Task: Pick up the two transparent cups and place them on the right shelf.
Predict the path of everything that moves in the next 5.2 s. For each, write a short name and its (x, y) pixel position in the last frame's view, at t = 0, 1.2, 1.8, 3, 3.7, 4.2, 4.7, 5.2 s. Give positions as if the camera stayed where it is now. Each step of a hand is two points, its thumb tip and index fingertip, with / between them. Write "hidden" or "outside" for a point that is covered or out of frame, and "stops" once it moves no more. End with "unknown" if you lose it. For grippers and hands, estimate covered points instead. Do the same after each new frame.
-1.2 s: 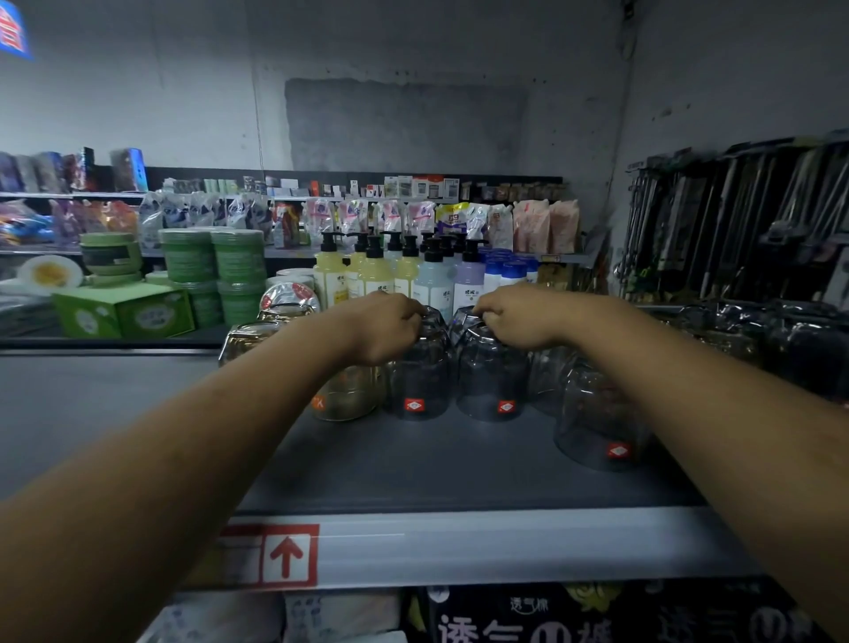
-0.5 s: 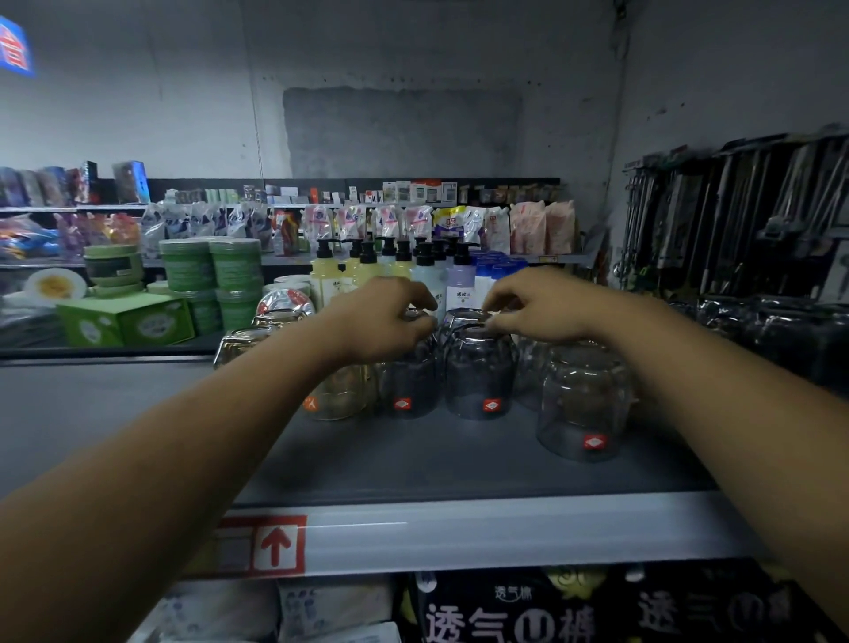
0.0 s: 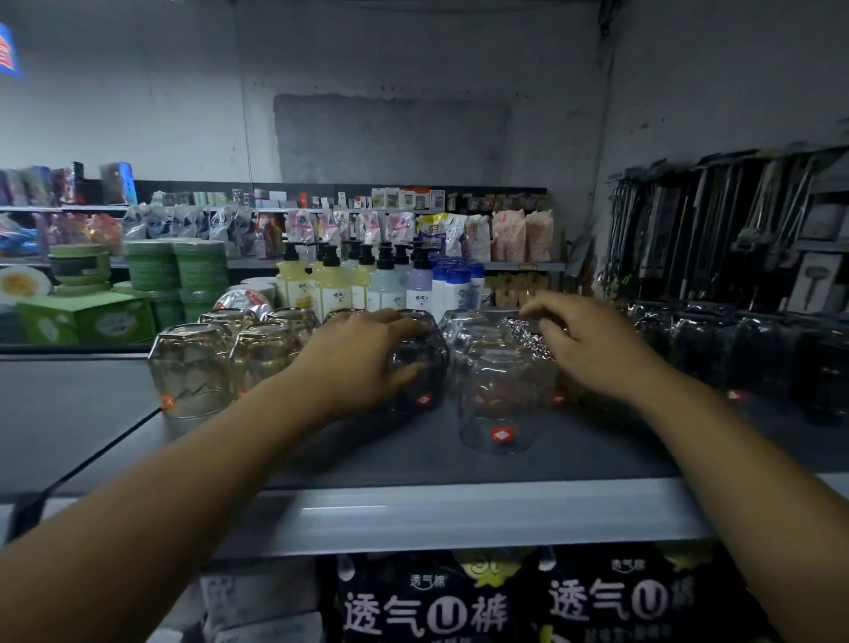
left hand: (429, 362)/(431, 319) (432, 363)/(408, 329) (428, 371)/(408, 330) (485, 429)/(484, 388) (483, 425)/(465, 367) (497, 424)/(464, 349) (496, 424)/(466, 349) (496, 422)/(459, 346)
right hand: (542, 324)/(519, 318) (504, 332)/(492, 313) (505, 343)/(484, 325) (494, 417)/(493, 382) (484, 413)/(496, 350) (516, 333)/(458, 324) stops

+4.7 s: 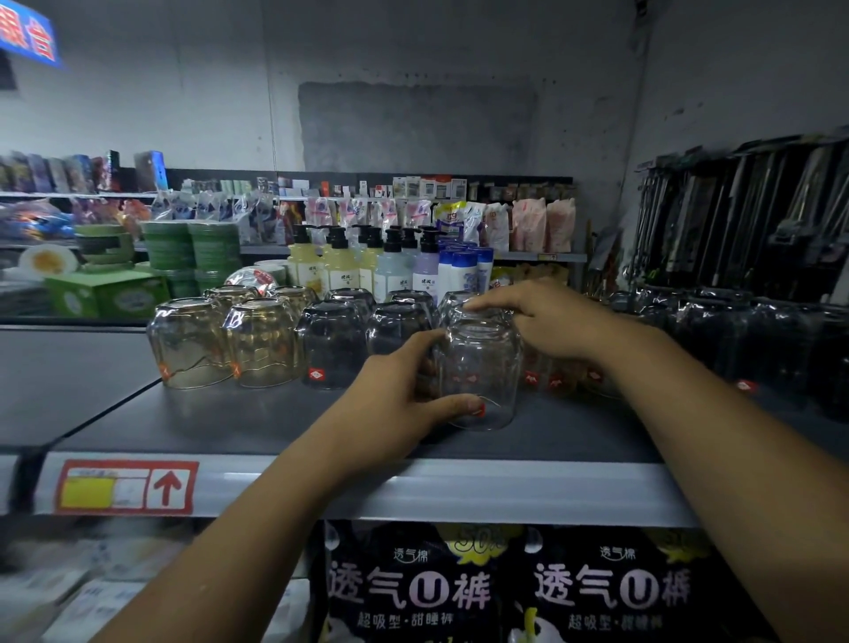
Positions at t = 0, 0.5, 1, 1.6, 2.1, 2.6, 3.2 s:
left hand: (482, 401)/(457, 326) (482, 399)/(451, 323) (341, 334)/(328, 295) (333, 343)/(339, 298) (191, 312)/(209, 288) (172, 360)/(182, 294) (178, 345)/(179, 287)
right hand: (522, 318)/(461, 303) (516, 319)/(458, 303) (387, 318)/(389, 288) (390, 336)/(398, 309) (259, 327)/(273, 287) (233, 340)/(253, 300) (238, 343)/(258, 299)

